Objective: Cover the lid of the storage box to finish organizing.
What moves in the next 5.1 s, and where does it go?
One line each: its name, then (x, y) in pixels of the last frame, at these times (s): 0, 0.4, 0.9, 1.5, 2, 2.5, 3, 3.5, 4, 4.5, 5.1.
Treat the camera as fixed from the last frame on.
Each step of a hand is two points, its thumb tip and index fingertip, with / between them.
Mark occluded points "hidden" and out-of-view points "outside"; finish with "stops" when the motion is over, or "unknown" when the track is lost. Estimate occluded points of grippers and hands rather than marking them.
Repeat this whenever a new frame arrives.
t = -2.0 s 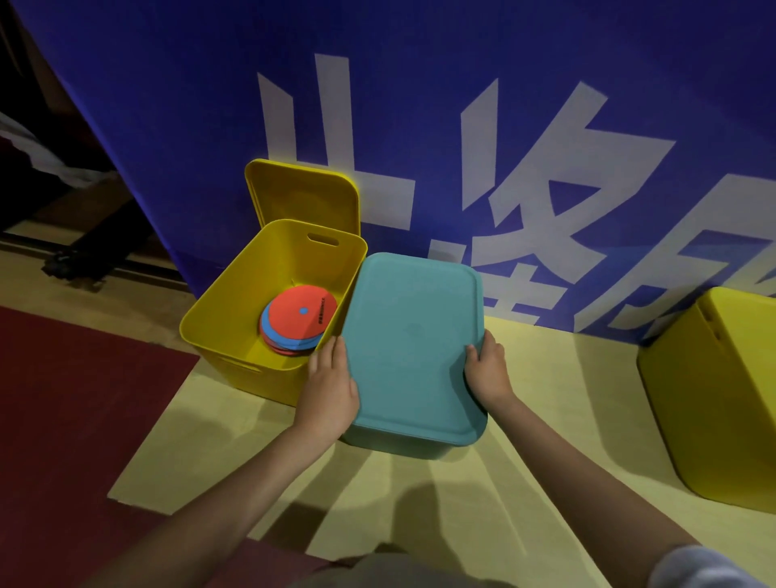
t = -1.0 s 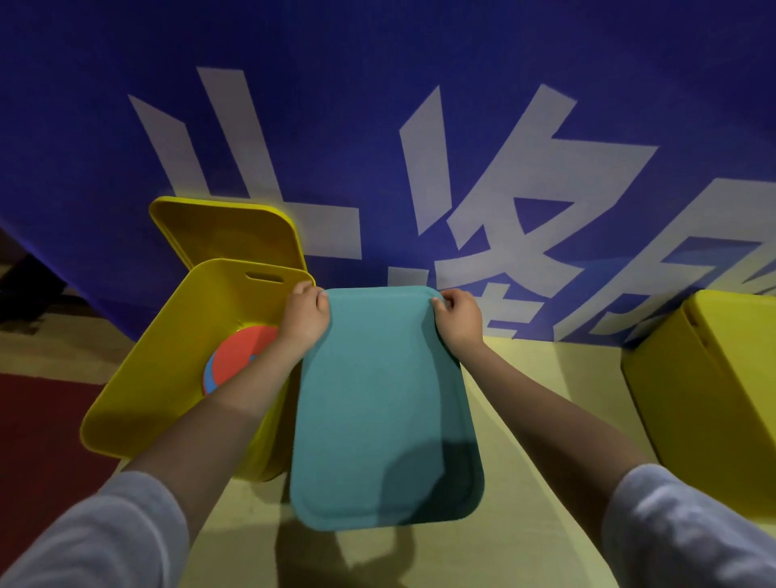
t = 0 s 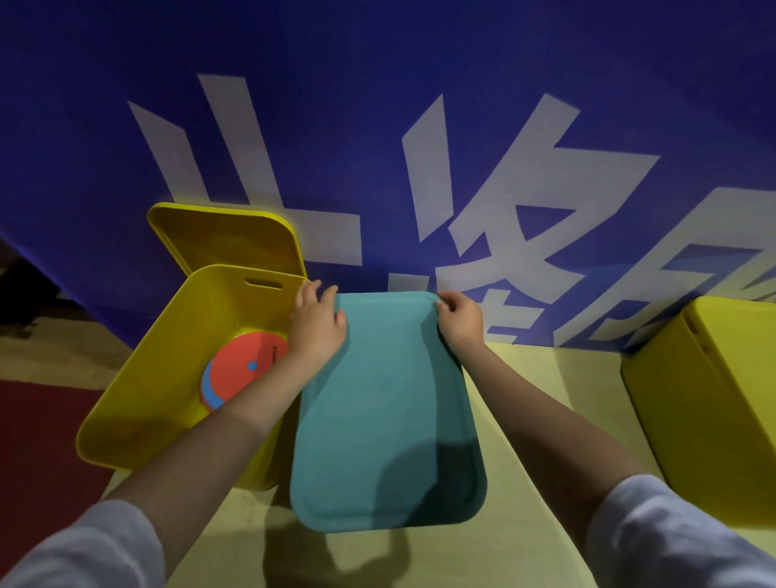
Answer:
teal plastic box lid: (387, 401) (384, 396) (381, 402) (379, 385) stops
yellow plastic box lid: (230, 249) (230, 249) (230, 249) (230, 249) (230, 249) (230, 248) (187, 222) (199, 344) (208, 361) (204, 370) (232, 371)
left hand: (340, 307)/(332, 285) (379, 365)/(371, 333) (393, 498)/(396, 449) (368, 464)/(378, 431) (204, 266)/(197, 234) (159, 221)/(152, 209) (65, 140)/(89, 154) (108, 332)/(124, 333) (110, 382)/(117, 356) (95, 401)/(104, 373) (177, 304)/(177, 279)
right hand: (441, 301)/(437, 296) (438, 345)/(448, 321) (465, 447)/(471, 416) (446, 440)/(466, 408) (328, 301)/(345, 267) (270, 219)/(286, 224) (221, 150)/(237, 162) (250, 386)/(241, 370) (236, 430)/(252, 387) (215, 446)/(226, 414) (276, 319)/(303, 296)

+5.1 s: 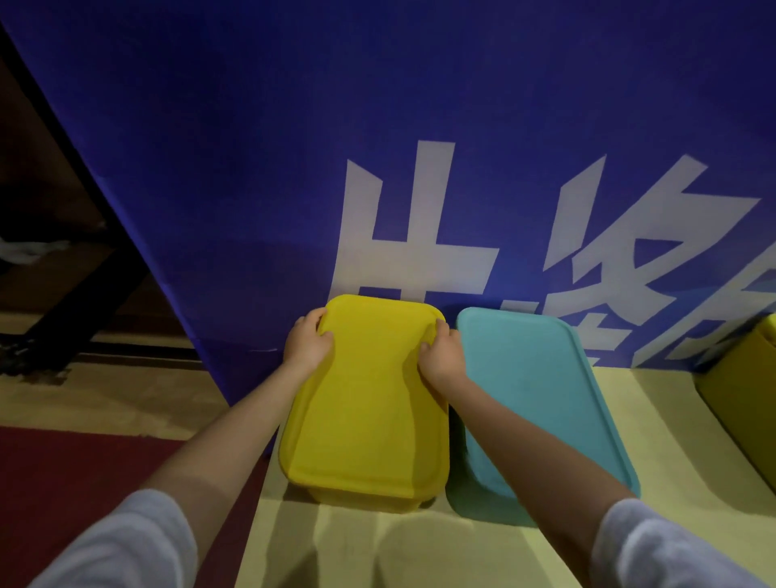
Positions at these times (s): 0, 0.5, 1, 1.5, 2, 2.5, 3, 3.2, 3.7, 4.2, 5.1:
left hand: (329, 331)/(324, 309) (334, 302)/(343, 292) (337, 297)/(350, 291) (334, 345)/(330, 326) (335, 411)/(331, 383) (348, 431)/(335, 391) (337, 417)/(330, 397) (341, 422)/(331, 398) (369, 484)/(361, 423) (305, 421)/(293, 401) (295, 433)/(289, 400)
right hand: (425, 340)/(441, 320) (433, 304)/(430, 304) (432, 302)/(433, 307) (410, 360)/(423, 336) (403, 433)/(422, 390) (427, 487)/(412, 446) (442, 477)/(426, 441) (442, 481)/(431, 447) (437, 481)/(422, 454) (420, 469)/(449, 415) (420, 465)/(448, 442)

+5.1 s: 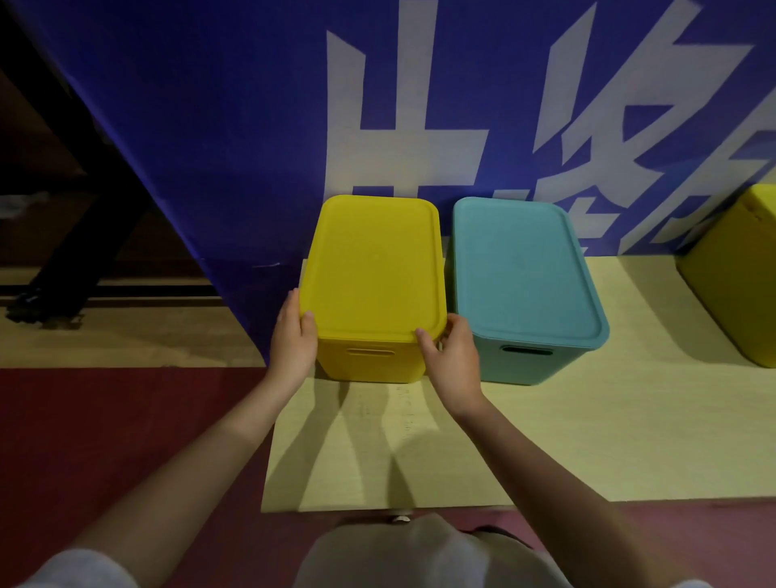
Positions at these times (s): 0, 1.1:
left hand: (306, 310)/(297, 285) (347, 310)/(340, 286)
right hand: (419, 326)/(443, 310) (443, 302)/(441, 282)

